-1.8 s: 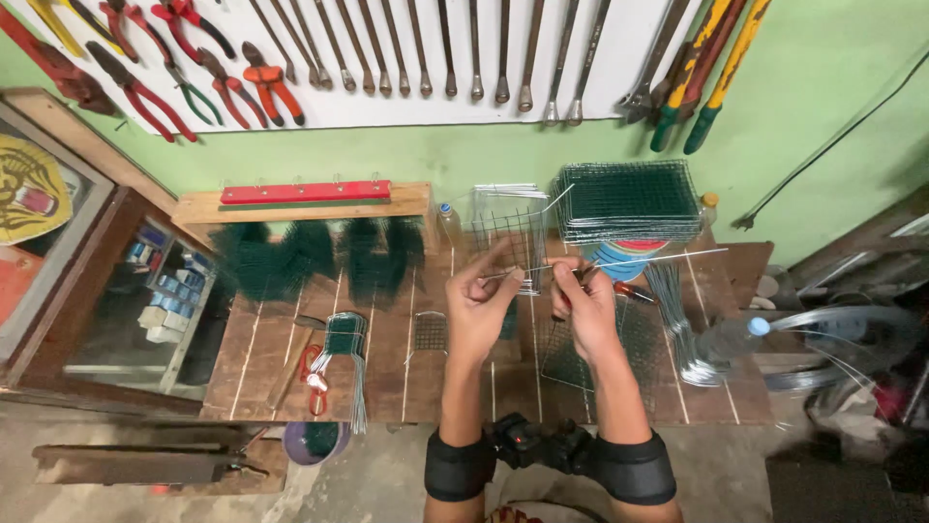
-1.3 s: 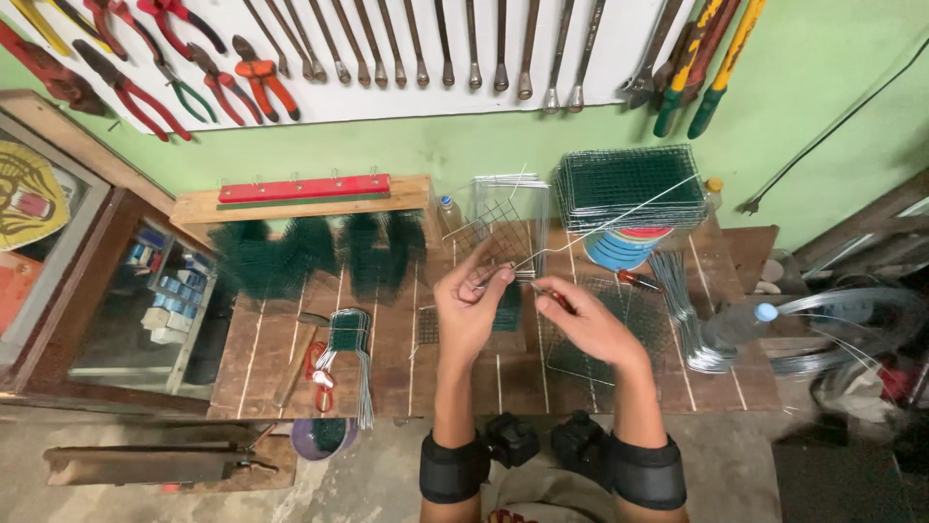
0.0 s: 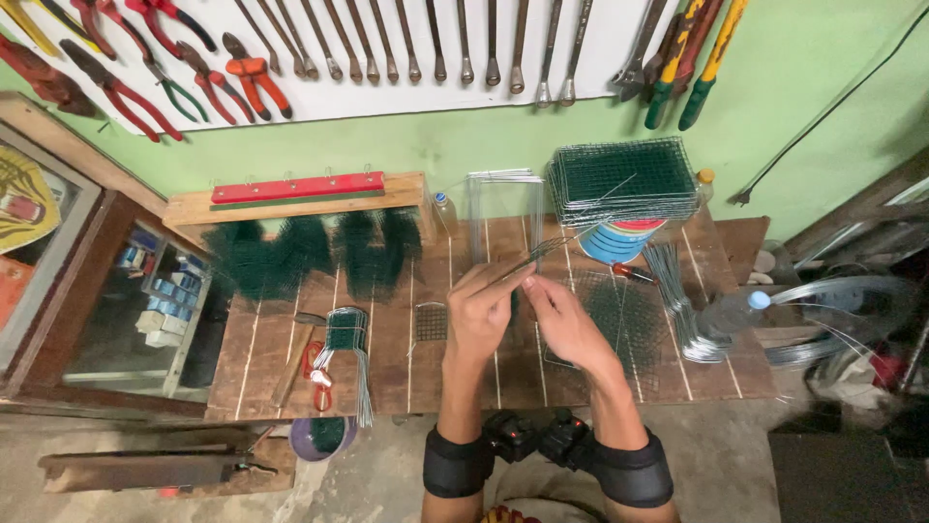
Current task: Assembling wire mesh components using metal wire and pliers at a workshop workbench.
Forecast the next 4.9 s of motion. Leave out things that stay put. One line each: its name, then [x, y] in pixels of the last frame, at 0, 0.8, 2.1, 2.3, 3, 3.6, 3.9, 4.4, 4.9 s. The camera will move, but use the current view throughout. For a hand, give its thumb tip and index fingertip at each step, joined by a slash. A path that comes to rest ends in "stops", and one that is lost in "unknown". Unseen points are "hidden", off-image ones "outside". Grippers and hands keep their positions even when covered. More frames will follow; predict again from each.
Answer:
bent wire frame with mesh panel: [517, 266] [493, 245] [505, 252] [506, 254] [521, 279] [508, 250] stops
small red-handled pliers: hidden [559, 267] [554, 273] [556, 285] [557, 302] [568, 270] [566, 269] [564, 274] [560, 288]
left hand: [509, 279]/[527, 261] [508, 280]/[493, 241] [525, 286]/[512, 248] [524, 283]/[514, 252] [525, 279]/[533, 271] [527, 283]/[516, 241] [526, 286]/[520, 245] [530, 290]/[519, 246] [523, 285]/[511, 245]
right hand: [529, 281]/[521, 290] [540, 289]/[551, 269] [538, 285]/[547, 276] [535, 285]/[546, 283] [538, 285]/[536, 295] [539, 295]/[562, 276] [541, 299]/[567, 278] [542, 297]/[560, 274] [536, 300]/[553, 272]

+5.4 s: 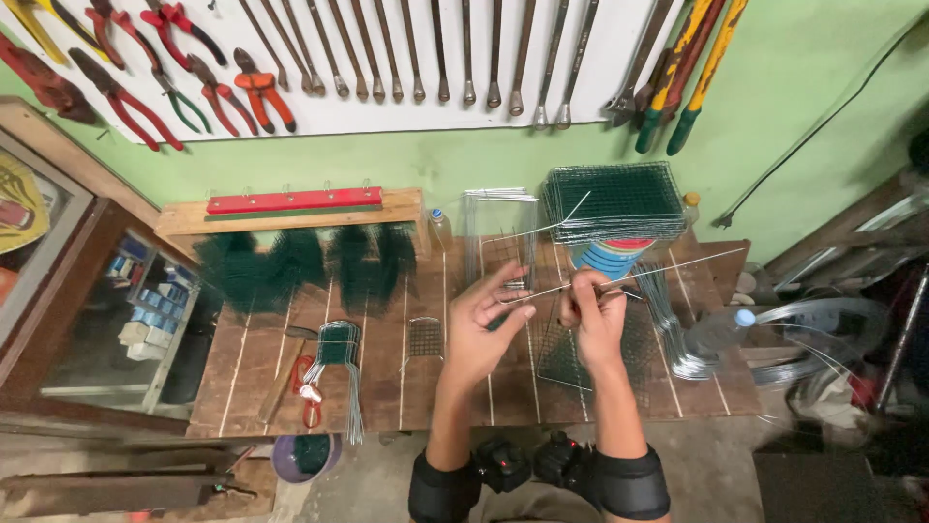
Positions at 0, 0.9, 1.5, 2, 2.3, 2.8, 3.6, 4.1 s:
bent wire frame with mesh panel: [511, 264] [535, 265] [566, 254] [564, 253] [565, 251] [590, 248] [600, 244] [600, 249]
small red-handled pliers: [575, 302] [587, 303] [618, 291] [618, 288] [622, 283] [639, 284] [647, 286] [649, 283]
left hand: [527, 309]/[514, 262] [534, 306]/[524, 272] [560, 293]/[549, 263] [556, 288]/[546, 262] [561, 281]/[549, 258] [589, 289]/[580, 253] [588, 277]/[571, 250] [582, 278]/[573, 259]
right hand: [582, 281]/[570, 283] [591, 282]/[584, 292] [618, 268]/[614, 284] [616, 266]/[609, 278] [620, 263]/[609, 274] [642, 262]/[628, 278] [645, 273]/[627, 272] [643, 271]/[625, 280]

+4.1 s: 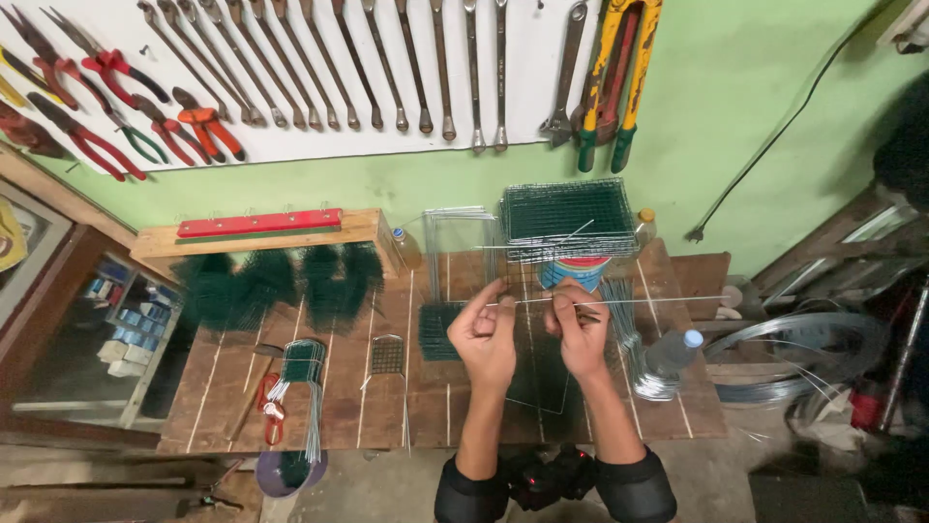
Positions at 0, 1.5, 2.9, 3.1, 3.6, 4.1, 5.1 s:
bent wire frame with mesh panel: [523, 273] [498, 269] [499, 274] [500, 261] [475, 294] [483, 288] [504, 295]
small red-handled pliers: [568, 308] [552, 311] [548, 315] [552, 309] [550, 305] [559, 287] [562, 299]
left hand: [507, 302]/[501, 283] [513, 301]/[503, 274] [526, 299]/[521, 276] [521, 301]/[503, 260] [481, 300]/[468, 278] [489, 294]/[477, 264] [482, 303]/[416, 258]
right hand: [560, 296]/[546, 304] [547, 296]/[533, 309] [547, 294]/[541, 308] [548, 288]/[546, 304] [517, 298]/[518, 299] [536, 271]/[534, 280] [533, 299]/[531, 293]

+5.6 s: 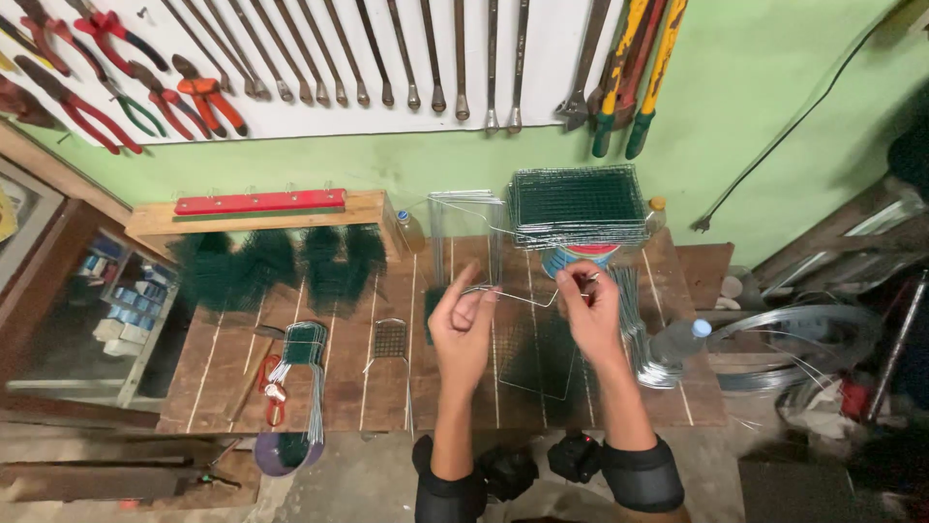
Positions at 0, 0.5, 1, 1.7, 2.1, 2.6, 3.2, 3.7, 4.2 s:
bent wire frame with mesh panel: [525, 270] [522, 267] [523, 266] [527, 251] [541, 242] [536, 259] [539, 255] [530, 264] [529, 265]
small red-handled pliers: [584, 288] [565, 294] [569, 297] [569, 286] [571, 290] [572, 296] [576, 295] [567, 301] [567, 299]
left hand: [492, 297]/[474, 267] [503, 308]/[491, 278] [506, 308]/[500, 278] [508, 304]/[494, 264] [517, 310]/[494, 256] [511, 300]/[501, 263] [517, 298]/[501, 262] [504, 291]/[495, 269] [498, 296]/[499, 270]
right hand: [561, 278]/[563, 283] [545, 282]/[541, 292] [552, 281]/[548, 292] [550, 270]/[552, 284] [561, 263]/[556, 274] [557, 279]/[550, 293] [561, 279]/[556, 291] [544, 288]/[537, 298] [547, 289]/[541, 295]

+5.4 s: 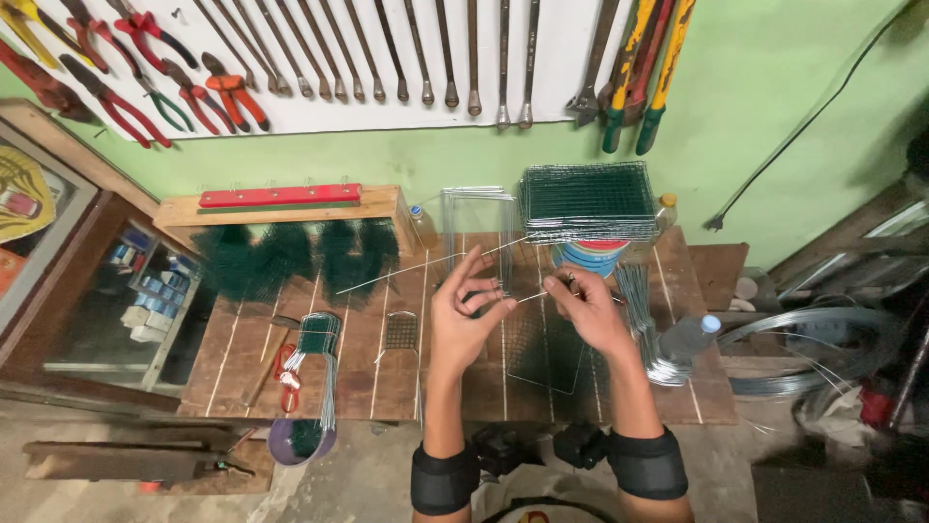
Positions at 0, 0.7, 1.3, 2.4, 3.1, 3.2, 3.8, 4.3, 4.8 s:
bent wire frame with mesh panel: [523, 272] [531, 315] [518, 318] [456, 229] [451, 233] [450, 232] [450, 239] [440, 249] [428, 246]
small red-handled pliers: [572, 288] [596, 278] [574, 289] [527, 293] [536, 282] [538, 282] [532, 290] [527, 293] [518, 290]
left hand: [513, 306]/[479, 246] [501, 305]/[487, 262] [494, 295]/[477, 243] [463, 260]/[393, 237] [486, 270]/[475, 227] [487, 269]/[479, 227] [489, 280]/[483, 238] [480, 280]/[471, 250] [465, 269]/[457, 238]
right hand: [548, 283]/[548, 296] [574, 279]/[566, 271] [548, 288]/[558, 294] [518, 275]/[519, 277] [520, 272]/[514, 270] [521, 272]/[516, 270] [519, 280]/[513, 276] [502, 285]/[497, 284] [509, 282]/[496, 278]

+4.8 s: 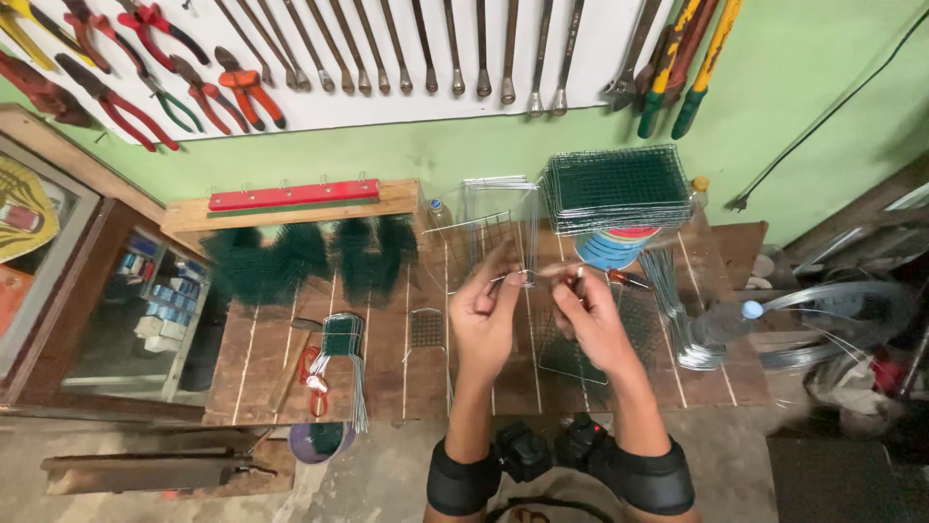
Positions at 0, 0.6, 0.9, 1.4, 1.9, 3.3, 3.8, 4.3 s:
bent wire frame with mesh panel: [473, 253] [489, 265] [486, 273] [487, 276] [503, 300] [496, 258] [491, 264] [487, 292]
small red-handled pliers: [569, 295] hidden hidden hidden hidden [561, 275] [548, 290] hidden
left hand: [518, 277]/[506, 244] [523, 283]/[516, 264] [521, 285]/[516, 267] [522, 286]/[517, 267] [516, 288]/[523, 270] [528, 289]/[524, 257] [526, 290]/[519, 263] [516, 290]/[514, 277]
right hand: [560, 288]/[544, 283] [540, 293]/[526, 294] [535, 293]/[525, 302] [537, 291]/[529, 299] [541, 290]/[537, 323] [551, 291]/[550, 269] [538, 291]/[543, 285] [528, 297]/[527, 302]

